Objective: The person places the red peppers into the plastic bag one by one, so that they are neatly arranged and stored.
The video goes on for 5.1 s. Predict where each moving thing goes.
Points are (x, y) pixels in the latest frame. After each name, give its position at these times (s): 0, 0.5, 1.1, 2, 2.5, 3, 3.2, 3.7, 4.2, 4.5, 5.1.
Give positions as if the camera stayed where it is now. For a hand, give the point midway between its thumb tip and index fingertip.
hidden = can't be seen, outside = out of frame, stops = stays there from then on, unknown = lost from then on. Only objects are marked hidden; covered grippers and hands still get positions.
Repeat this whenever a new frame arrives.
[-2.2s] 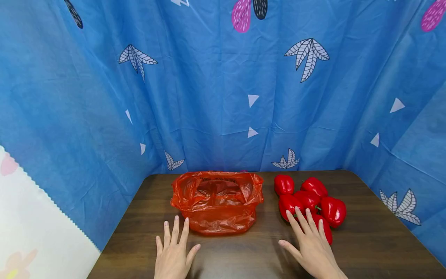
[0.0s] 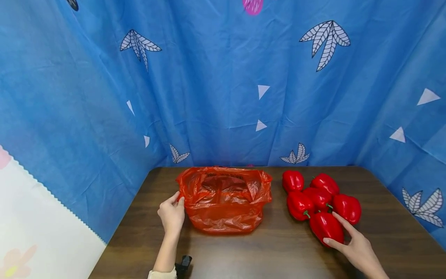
red bell pepper: (326, 229) (326, 223) (272, 180) (210, 183) (208, 186) (208, 188) stops
right hand: (331, 228) (333, 220) (281, 176) (212, 180) (211, 185) (212, 188) (214, 186) (241, 179) (309, 180) (339, 186) (353, 202)

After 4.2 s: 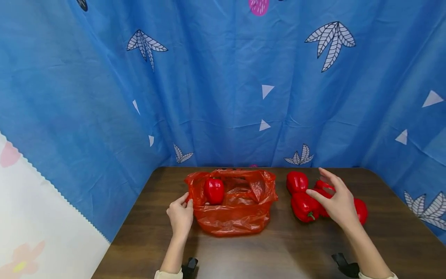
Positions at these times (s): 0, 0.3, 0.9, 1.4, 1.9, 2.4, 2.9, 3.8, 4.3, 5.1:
red bell pepper: (359, 212) (359, 212) (359, 212) (352, 211) (352, 211) (352, 212) (360, 210) (292, 159) (248, 160) (233, 178)
right hand: (315, 180) (346, 187) (360, 203) (358, 207) (357, 207) (358, 206) (368, 205) (298, 155) (250, 157) (234, 176)

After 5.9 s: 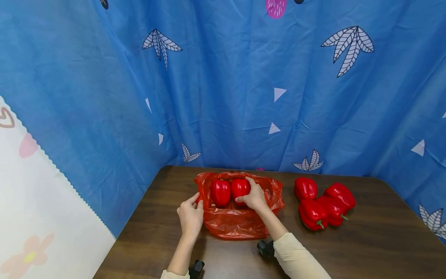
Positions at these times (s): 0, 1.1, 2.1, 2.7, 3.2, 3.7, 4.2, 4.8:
red bell pepper: (314, 215) (314, 215) (314, 215) (313, 215) (311, 216) (310, 217) (311, 215) (285, 183)
right hand: (242, 190) (268, 179) (325, 198) (318, 204) (311, 211) (310, 212) (313, 209) (287, 180)

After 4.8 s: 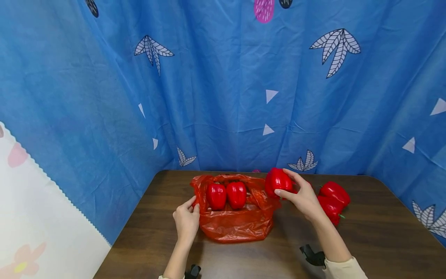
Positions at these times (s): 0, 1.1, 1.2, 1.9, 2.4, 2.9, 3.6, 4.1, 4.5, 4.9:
red bell pepper: (279, 184) (253, 192) stops
right hand: (281, 180) (252, 192) (252, 192) (251, 193) (265, 194) (322, 192) (339, 199) (335, 203) stops

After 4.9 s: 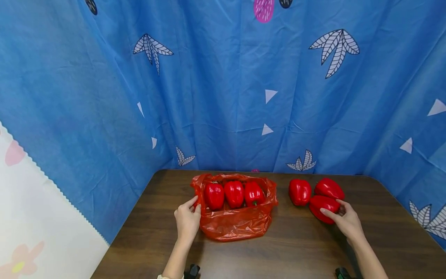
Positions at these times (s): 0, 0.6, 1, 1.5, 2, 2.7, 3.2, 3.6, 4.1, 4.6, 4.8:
red bell pepper: (324, 208) (323, 204) (299, 187) (246, 182) (223, 200) (217, 208) (214, 213) stops
right hand: (334, 205) (332, 201) (308, 185) (252, 179) (228, 196) (221, 207) (218, 212) (222, 210) (253, 194) (294, 183) (300, 182)

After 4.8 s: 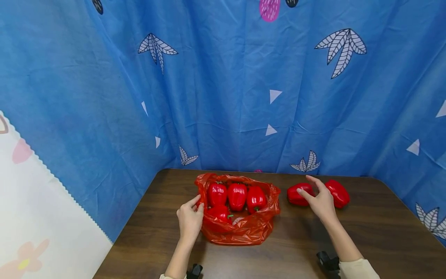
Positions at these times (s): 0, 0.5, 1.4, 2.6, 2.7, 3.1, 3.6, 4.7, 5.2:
red bell pepper: (300, 195) (300, 195) (301, 194) (260, 183) (254, 186) (240, 197) (241, 207) (245, 218) (244, 219)
right hand: (305, 183) (306, 188) (306, 190) (264, 179) (257, 183) (243, 196) (241, 204) (243, 216) (244, 218)

